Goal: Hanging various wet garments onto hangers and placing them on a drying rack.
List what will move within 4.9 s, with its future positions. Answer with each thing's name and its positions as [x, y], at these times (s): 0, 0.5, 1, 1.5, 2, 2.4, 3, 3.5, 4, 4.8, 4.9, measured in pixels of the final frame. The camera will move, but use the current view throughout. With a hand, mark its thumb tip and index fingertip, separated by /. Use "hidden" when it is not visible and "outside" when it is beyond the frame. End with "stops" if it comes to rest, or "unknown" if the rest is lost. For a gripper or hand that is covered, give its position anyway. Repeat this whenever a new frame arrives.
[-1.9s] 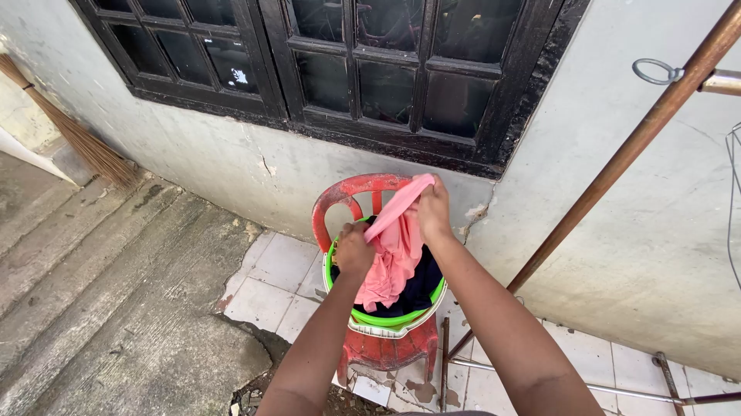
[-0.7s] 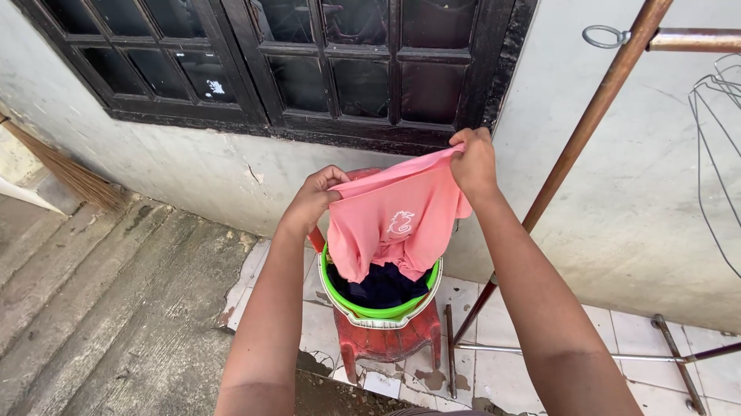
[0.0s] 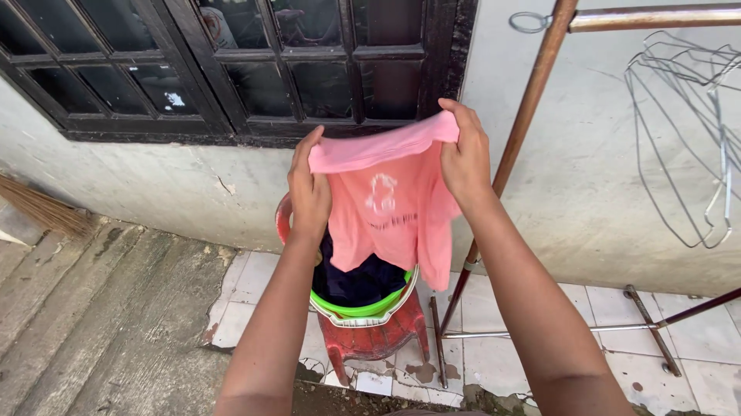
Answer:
pink t-shirt: [388, 196] [455, 207] [512, 263] [493, 280] [565, 282] [621, 301] [636, 309] [614, 292] [616, 302] [601, 298] [601, 298]
wire hanger: hidden hidden hidden hidden hidden [698, 146] [641, 146] [636, 151] [620, 146] [625, 130] [625, 130]
wire hanger: hidden hidden hidden hidden hidden [718, 141] [667, 143] [671, 148] [661, 145] [707, 126] [728, 125]
left hand: [313, 165]/[325, 127] [389, 181]/[389, 172] [421, 202]/[433, 179] [469, 208]/[476, 204] [561, 183]/[573, 188] [625, 192]/[642, 202] [642, 192]/[656, 201] [625, 192]/[642, 201] [615, 194]/[632, 203] [609, 204]/[625, 213] [612, 204]/[627, 214]
right hand: [458, 135]/[438, 98] [543, 150]/[526, 130] [579, 176]/[571, 157] [585, 181]/[576, 164] [613, 214]/[592, 196] [713, 152]/[721, 128] [668, 151]/[664, 134] [668, 150]/[658, 132] [646, 152]/[640, 128] [672, 143]/[654, 121] [695, 142]/[674, 119]

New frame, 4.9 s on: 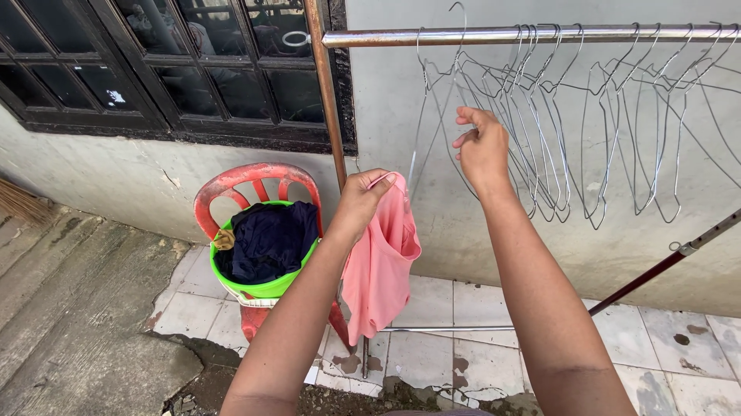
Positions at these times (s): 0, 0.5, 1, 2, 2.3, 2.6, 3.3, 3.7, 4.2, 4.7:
pink t-shirt: [380, 257] [388, 270] [388, 267] [392, 282] [376, 273] [352, 265] [366, 260] [361, 255] [397, 243] [415, 263]
wire hanger: [421, 121] [421, 125] [414, 123] [427, 126] [435, 137] [407, 155] [377, 179] [375, 191] [396, 199] [422, 179]
wire hanger: [463, 116] [473, 131] [491, 126] [480, 127] stops
left hand: [393, 180]/[400, 187] [408, 178]/[410, 172] [403, 179]/[405, 185] [411, 196]/[412, 198] [364, 209]/[373, 189] [356, 201]/[362, 199] [350, 189]/[365, 180] [301, 186]/[314, 172] [324, 195]/[334, 191] [332, 210]/[341, 211]
right hand: [475, 134]/[458, 114] [489, 143]/[477, 115] [497, 142]/[495, 113] [420, 113]/[444, 86] [428, 107]/[427, 94] [434, 152]/[423, 144] [410, 185]/[399, 186] [414, 193]/[407, 197] [409, 197]/[405, 207] [415, 181]/[413, 192]

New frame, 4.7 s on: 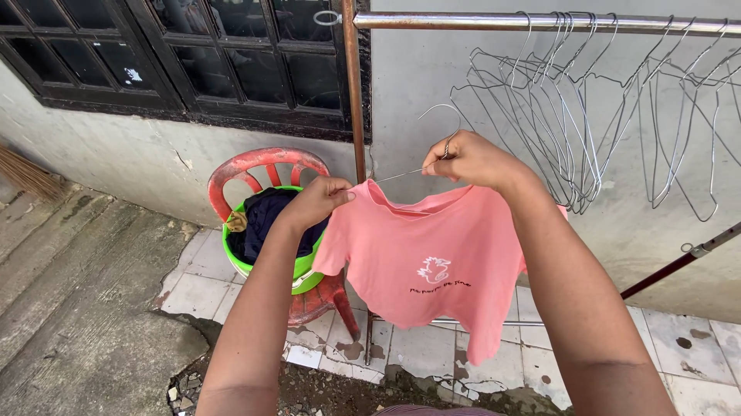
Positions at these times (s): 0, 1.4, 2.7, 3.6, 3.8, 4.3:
pink t-shirt: [431, 254] [448, 266] [471, 215] [439, 206] [446, 219] [465, 194]
wire hanger: [440, 171] [423, 159] [483, 99] [470, 93] [477, 90] [479, 85]
left hand: [348, 198]/[356, 199] [362, 164]/[368, 152] [462, 163]/[445, 128] [469, 162]/[451, 131] [464, 165]/[449, 130] [408, 179]/[400, 140]
right hand: [436, 172]/[433, 182] [489, 196]/[480, 195] [489, 132]/[486, 129] [468, 138]/[473, 131] [467, 148]/[478, 114] [418, 173]/[418, 131]

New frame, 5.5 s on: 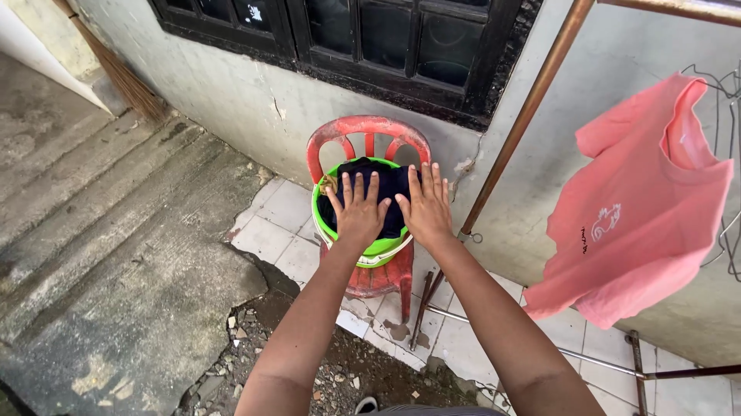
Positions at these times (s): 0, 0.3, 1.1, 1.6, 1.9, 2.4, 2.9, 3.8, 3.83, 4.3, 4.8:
navy blue garment: [388, 194] [388, 194] [388, 194] [378, 190] [378, 188] [371, 181] [398, 139] [364, 145] [360, 139] [366, 134] [380, 165]
left hand: [388, 200]/[374, 175] [382, 199]/[365, 181] [368, 206]/[366, 190] [367, 216]/[366, 208] [373, 196]/[375, 196] [368, 137]/[379, 142] [369, 156]/[368, 152] [334, 104]/[347, 101] [333, 101]/[346, 98] [336, 92]/[340, 117] [374, 153]/[367, 147]
right hand: [398, 197]/[412, 167] [400, 194]/[412, 169] [387, 181]/[403, 168] [393, 184]/[408, 173] [398, 188]/[408, 174] [399, 176]/[396, 159] [430, 101]/[424, 91] [373, 171]/[376, 163] [380, 164]/[383, 159] [425, 76]/[418, 75] [410, 111]/[407, 110]

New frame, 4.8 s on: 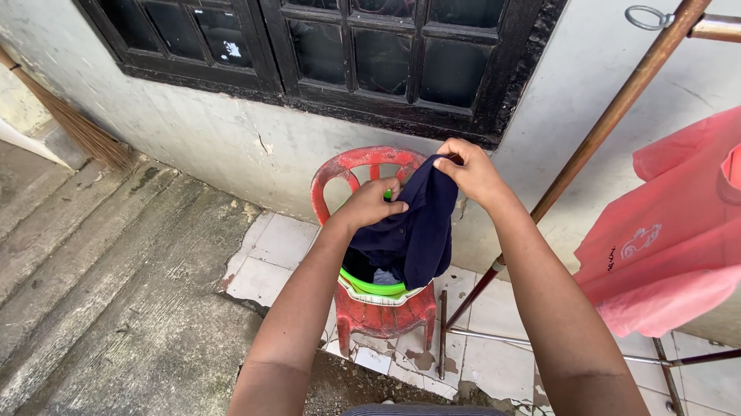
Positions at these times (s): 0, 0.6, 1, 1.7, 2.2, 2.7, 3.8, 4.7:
navy blue garment: [417, 225] [424, 226] [414, 230] [426, 198] [405, 205] [413, 221] [437, 284] [437, 284]
black shorts: hidden hidden [364, 263] [375, 239] [357, 244] [379, 227] [378, 209] [375, 195]
left hand: [404, 209]/[394, 204] [399, 214]/[387, 221] [414, 178]/[416, 185] [368, 251]/[369, 246] [381, 255]/[378, 252] [366, 174]/[385, 185] [323, 117]/[324, 157] [356, 158]/[369, 151]
right hand: [440, 161]/[436, 161] [450, 163]/[445, 157] [409, 196]/[423, 167] [454, 158]/[474, 149] [438, 188]/[462, 175] [421, 222]/[429, 204] [436, 147]/[431, 152] [412, 217]/[418, 187]

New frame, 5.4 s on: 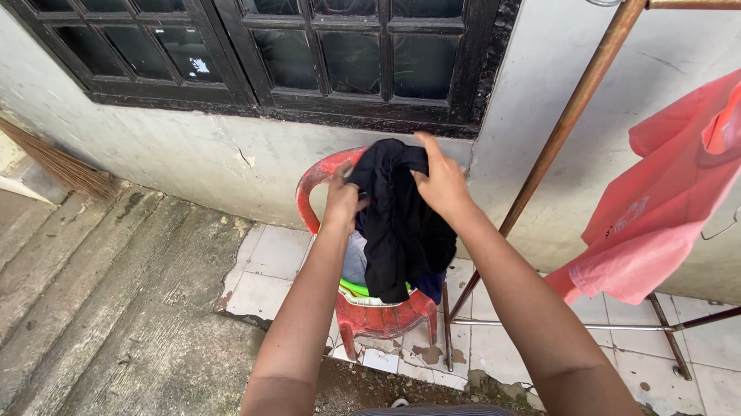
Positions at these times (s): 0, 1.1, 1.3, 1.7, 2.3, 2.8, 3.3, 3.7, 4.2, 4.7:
black shorts: [399, 220] [446, 217] [463, 232] [494, 267] [540, 310] [574, 330] [679, 362] outside outside [717, 368]
left hand: [363, 172]/[348, 163] [370, 168]/[383, 158] [398, 176]/[389, 170] [415, 214]/[430, 213] [480, 247]/[485, 237] [540, 266]/[565, 246] [679, 278]/[703, 256] [738, 298]/outside [734, 298]/outside [705, 281]/[719, 258]
right hand: [414, 175]/[414, 137] [531, 149]/[528, 118] [526, 180]/[527, 122] [543, 222]/[529, 208] [574, 224]/[567, 220] [643, 253]/[631, 240] outside [716, 187]/outside outside outside

